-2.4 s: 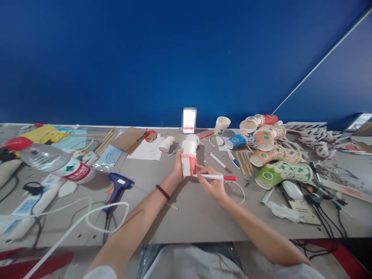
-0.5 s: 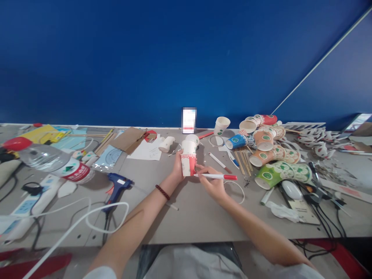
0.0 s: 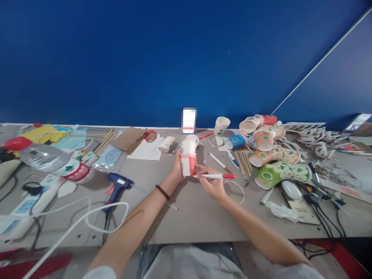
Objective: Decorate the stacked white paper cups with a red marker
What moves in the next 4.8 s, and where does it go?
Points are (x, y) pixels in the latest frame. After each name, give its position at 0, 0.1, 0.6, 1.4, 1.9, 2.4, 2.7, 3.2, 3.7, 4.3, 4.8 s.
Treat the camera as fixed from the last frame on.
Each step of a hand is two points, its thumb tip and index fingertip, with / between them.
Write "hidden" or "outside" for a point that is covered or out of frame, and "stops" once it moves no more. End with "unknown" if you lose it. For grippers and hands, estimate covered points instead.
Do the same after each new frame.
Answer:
left hand: (183, 149)/(194, 155) (183, 149)/(194, 155) (188, 149)/(199, 157) (196, 154)/(194, 152) stops
right hand: (199, 175)/(198, 177) (199, 174)/(199, 177) (203, 168)/(203, 167) stops

